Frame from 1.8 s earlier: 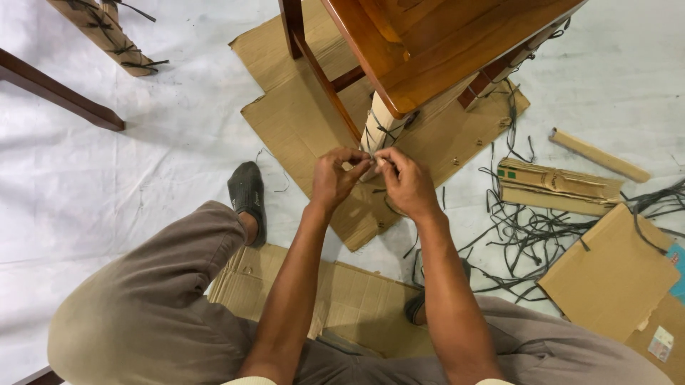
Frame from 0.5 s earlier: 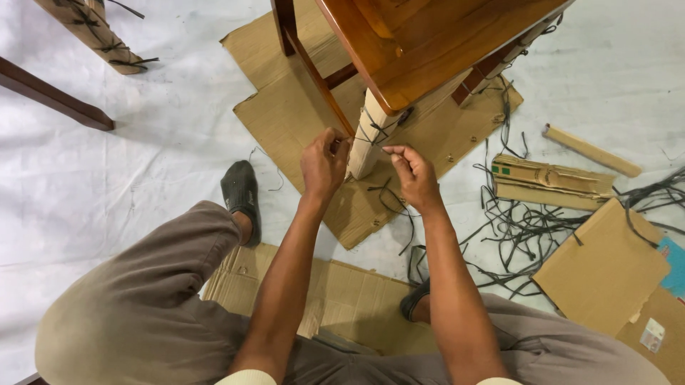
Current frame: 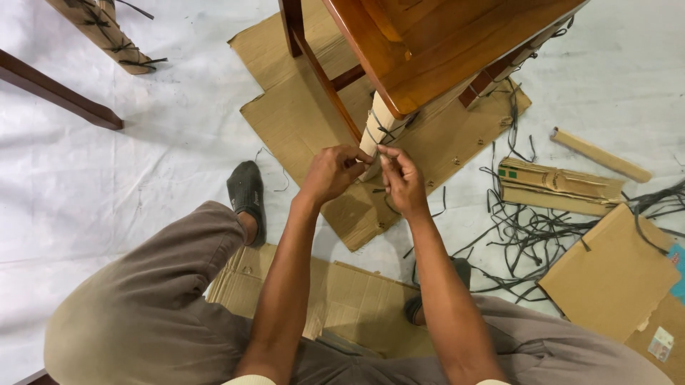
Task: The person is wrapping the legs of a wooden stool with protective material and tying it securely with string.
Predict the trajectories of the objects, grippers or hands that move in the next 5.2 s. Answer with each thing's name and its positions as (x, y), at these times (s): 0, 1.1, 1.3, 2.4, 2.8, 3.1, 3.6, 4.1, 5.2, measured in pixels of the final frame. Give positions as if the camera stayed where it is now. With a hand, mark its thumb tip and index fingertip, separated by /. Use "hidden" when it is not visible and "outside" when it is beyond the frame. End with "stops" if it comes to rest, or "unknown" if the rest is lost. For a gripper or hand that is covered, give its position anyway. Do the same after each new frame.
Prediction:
left hand: (362, 167)/(368, 159) (369, 146)/(367, 145) (369, 146)/(367, 143) (369, 148)/(368, 146) (368, 149)/(366, 147) (366, 147)/(366, 151) (364, 149)/(367, 148) (364, 140)/(364, 144) (381, 151)/(368, 147)
right hand: (384, 159)/(377, 149) (378, 156)/(382, 153) (380, 153)/(386, 153) (379, 157)/(378, 147) (379, 158)/(377, 149) (375, 158)/(375, 150) (377, 155)/(371, 153) (383, 157)/(383, 157) (379, 174)/(382, 166)

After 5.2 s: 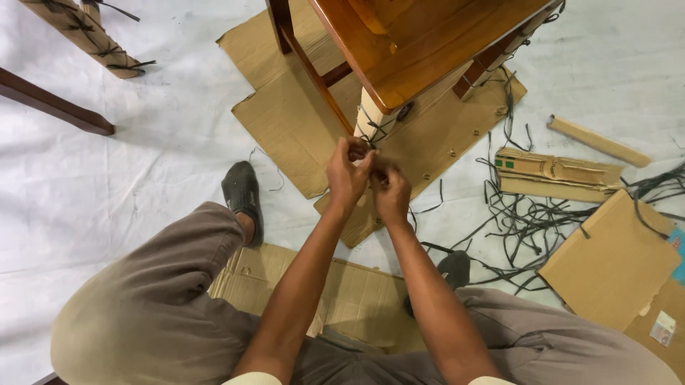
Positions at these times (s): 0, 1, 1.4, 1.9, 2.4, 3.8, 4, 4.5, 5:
black string tie: (369, 143) (376, 131) stops
tangled bunch of black strings: (526, 222) (526, 222) (526, 222) (526, 222) (530, 206) (468, 207) (458, 208) (444, 209) (445, 219)
left hand: (372, 148)/(359, 144) (389, 216)/(383, 212) (409, 237)/(403, 232) (405, 255)/(406, 236) (409, 250)/(408, 230) (402, 252)/(402, 231) stops
right hand: (371, 171)/(375, 163) (414, 222)/(424, 214) (434, 225)/(445, 219) (488, 213)/(517, 212) (505, 189)/(541, 192) (480, 183)/(486, 180) (472, 179)/(485, 170) (451, 191)/(475, 187) (453, 207)/(454, 209)

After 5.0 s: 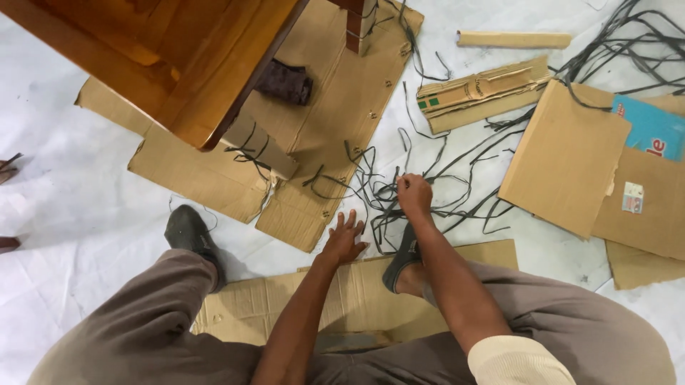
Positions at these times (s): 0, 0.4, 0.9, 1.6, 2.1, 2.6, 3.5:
tangled bunch of black strings: (396, 194) (398, 191) (407, 185) (408, 187) (408, 187) (391, 187) (394, 192)
left hand: (367, 246)/(362, 224) (366, 246)/(362, 223) (366, 245)/(362, 223) (343, 210)/(340, 201) (344, 211)/(340, 202) (352, 188)/(353, 178) (321, 164)/(330, 159)
right hand: (400, 177)/(404, 178) (416, 171)/(421, 167) (361, 190)/(370, 187) (367, 181)/(371, 180) (366, 185)/(366, 181) (376, 154)/(374, 151) (378, 146)/(376, 149)

